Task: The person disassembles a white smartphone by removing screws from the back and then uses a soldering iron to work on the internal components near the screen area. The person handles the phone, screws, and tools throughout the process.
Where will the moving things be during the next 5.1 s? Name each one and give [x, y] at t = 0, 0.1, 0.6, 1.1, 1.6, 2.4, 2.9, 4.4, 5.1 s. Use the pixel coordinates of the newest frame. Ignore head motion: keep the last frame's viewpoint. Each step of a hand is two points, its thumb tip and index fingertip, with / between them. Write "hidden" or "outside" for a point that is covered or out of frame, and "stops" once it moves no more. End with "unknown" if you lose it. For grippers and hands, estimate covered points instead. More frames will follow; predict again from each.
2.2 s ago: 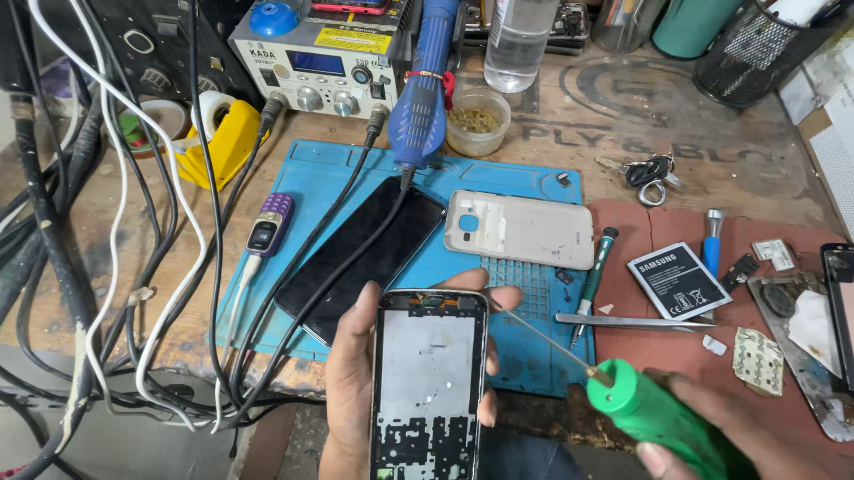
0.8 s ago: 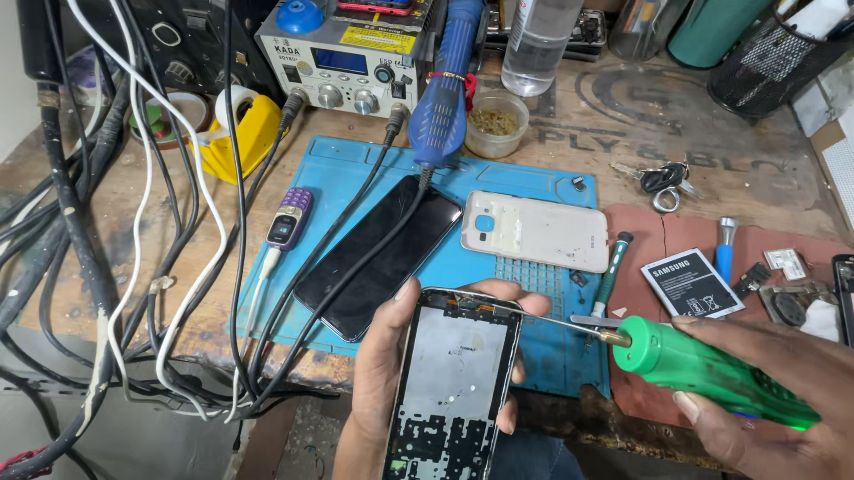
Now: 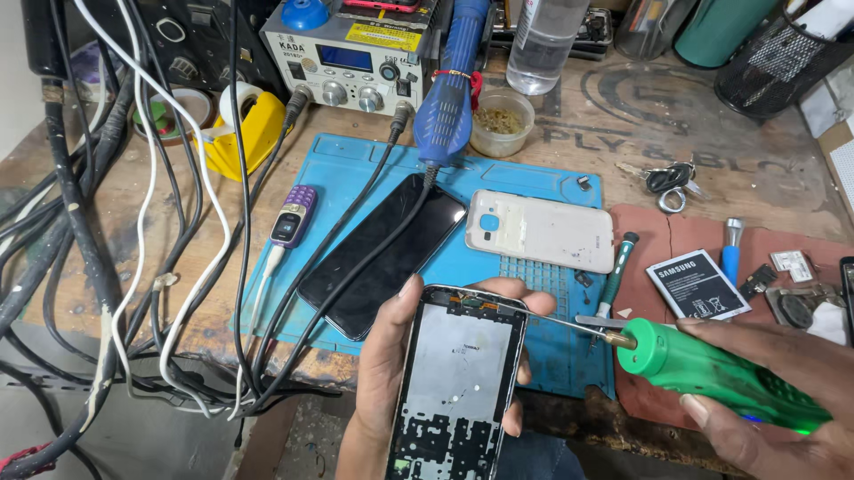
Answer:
green electric tool with thin metal tip: [702, 369] [703, 367] [699, 369] [700, 368] [698, 365] [696, 367] [692, 365] [721, 385] [722, 389]
right hand: [697, 398]/[696, 321] [694, 401]/[695, 321] [690, 399]/[696, 322] [689, 402]/[695, 323] [686, 393]/[687, 320] [681, 395]/[684, 322] [683, 396]/[683, 319] [714, 416]/[715, 350] [710, 408]/[714, 342]

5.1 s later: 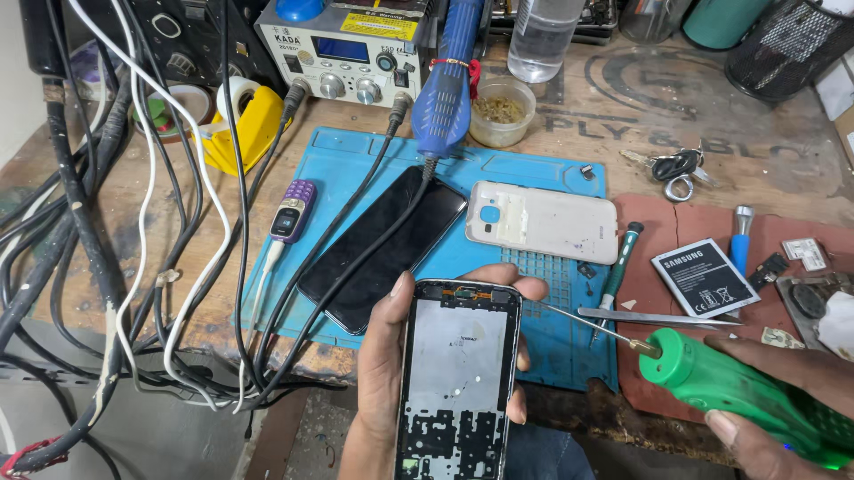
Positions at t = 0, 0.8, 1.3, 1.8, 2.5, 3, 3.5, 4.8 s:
opened smartphone frame without screen: [456, 381] [461, 374] [463, 374] [465, 373] [478, 356] [488, 358] stops
green electric tool with thin metal tip: [727, 385] [699, 417] [704, 404] [704, 399] [635, 411] stops
left hand: [399, 273]/[509, 268] [388, 284]/[504, 258] [390, 292]/[504, 264] [391, 289]/[506, 262] [376, 301]/[477, 246] [381, 312]/[476, 244] [377, 316]/[468, 241] [378, 309]/[475, 246]
right hand: [715, 405]/[719, 338] [687, 427]/[691, 373] [700, 427]/[709, 366] [702, 420]/[715, 363] [631, 436]/[640, 384] [630, 423]/[652, 381] [628, 425]/[644, 381] [633, 433]/[647, 384]

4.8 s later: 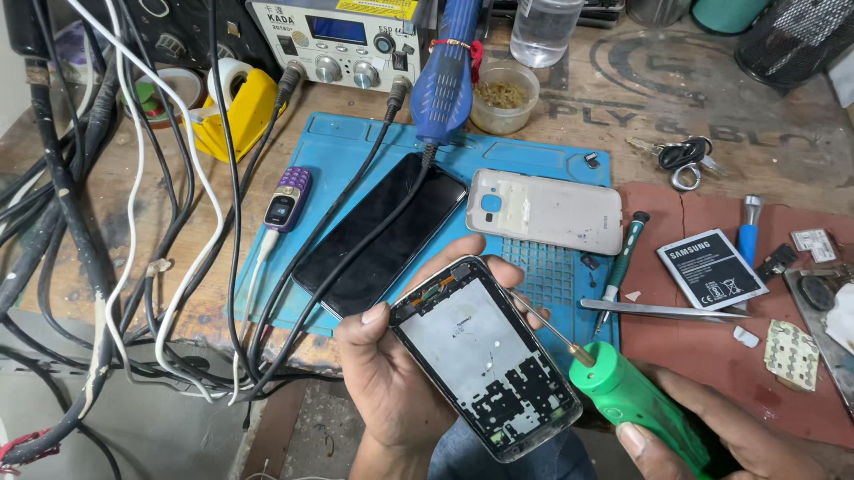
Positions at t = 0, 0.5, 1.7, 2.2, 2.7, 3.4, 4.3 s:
opened smartphone frame without screen: [484, 357] [479, 349] [463, 340] [439, 339] [443, 349] [456, 354] [351, 329]
left hand: [372, 304]/[474, 238] [366, 306]/[460, 234] [345, 300]/[432, 226] [314, 306]/[388, 223] [324, 303]/[415, 226] [342, 300]/[440, 235] [214, 322]/[306, 225]
right hand: [635, 427]/[650, 377] [635, 423]/[649, 375] [633, 426]/[657, 378] [639, 442]/[645, 382] [630, 434]/[648, 379] [630, 442]/[646, 387] [622, 449]/[629, 389]

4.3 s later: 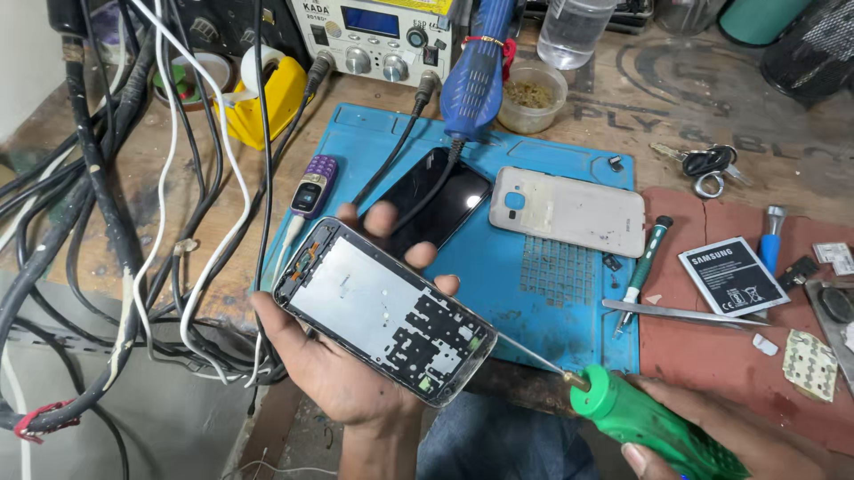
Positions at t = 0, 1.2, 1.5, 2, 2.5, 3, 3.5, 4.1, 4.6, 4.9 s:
opened smartphone frame without screen: [384, 311] [391, 309] [394, 310] [402, 310] [362, 311] [364, 316] [367, 314] [376, 312] stops
green electric tool with thin metal tip: [643, 421] [644, 421] [646, 421] [646, 419] [638, 427] [640, 426] [642, 427] [638, 436] [629, 436] [627, 436]
left hand: [252, 296]/[347, 205] [256, 299]/[386, 217] [261, 297]/[393, 217] [266, 295]/[403, 216] [228, 340]/[345, 236] [229, 339]/[352, 255] [229, 337]/[356, 250] [246, 302]/[381, 244] [244, 314]/[377, 243] [245, 314]/[381, 247]
right hand: [637, 450]/[646, 391] [638, 436]/[654, 375] [639, 440]/[652, 374] [639, 445]/[650, 382] [628, 450]/[637, 384] [630, 447]/[643, 381] [635, 455]/[643, 385] [642, 468]/[649, 394] [651, 471]/[648, 401] [644, 468]/[656, 402]

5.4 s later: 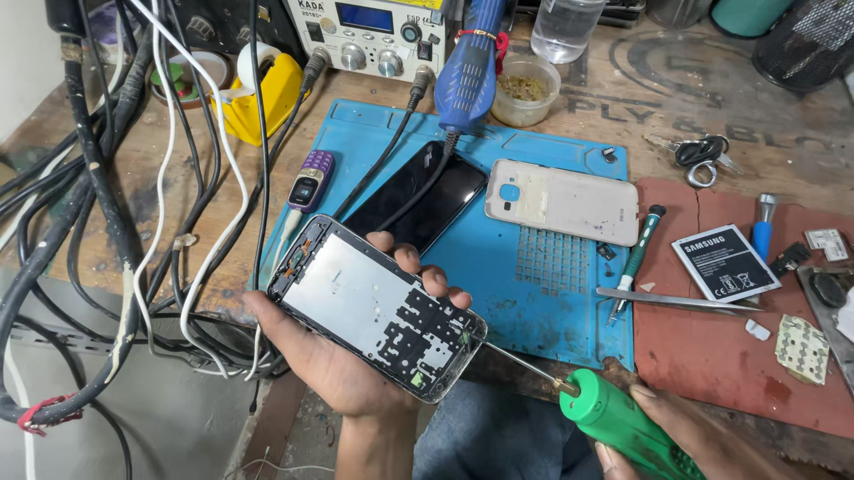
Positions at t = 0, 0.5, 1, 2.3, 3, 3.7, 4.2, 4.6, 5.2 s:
opened smartphone frame without screen: [376, 308] [405, 313] [355, 321] [350, 328] [353, 325] [365, 315] [368, 320] [353, 326] [356, 323]
green electric tool with thin metal tip: [622, 427] [655, 416] [619, 425] stops
left hand: [246, 303]/[381, 242] [271, 299]/[419, 246] [223, 358]/[336, 256] [219, 371]/[326, 264] [220, 366]/[330, 261] [230, 322]/[361, 250] [234, 331]/[362, 256] [223, 362]/[334, 261] [226, 354]/[335, 258]
right hand: [639, 459]/[648, 390] [643, 444]/[667, 380] [626, 450]/[632, 381] [625, 460]/[625, 380] [627, 460]/[629, 382] [627, 457]/[632, 382] [622, 452]/[632, 377] [628, 450]/[639, 378] [627, 451]/[640, 380]

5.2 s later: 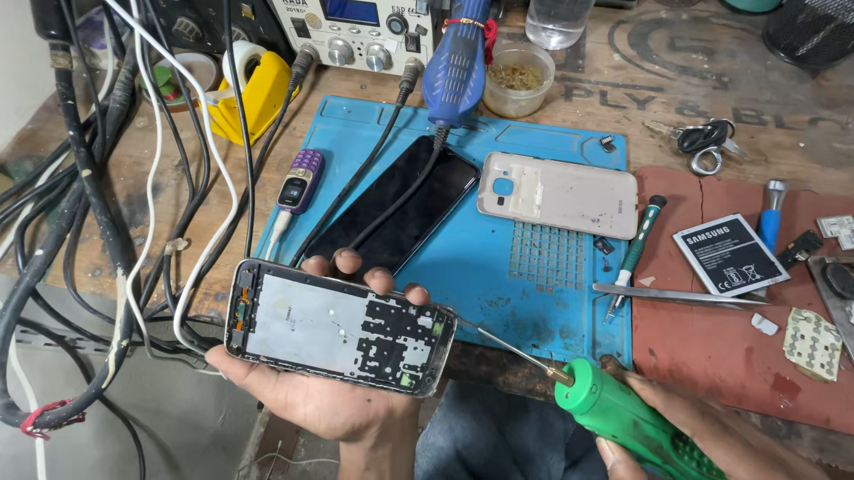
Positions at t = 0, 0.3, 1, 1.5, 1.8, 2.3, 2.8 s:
opened smartphone frame without screen: [340, 328] [345, 323] [354, 320] [363, 321] stops
left hand: [212, 362]/[313, 264] [210, 345]/[328, 258] [219, 325]/[343, 252] [227, 316]/[357, 255] [229, 316]/[359, 257] stops

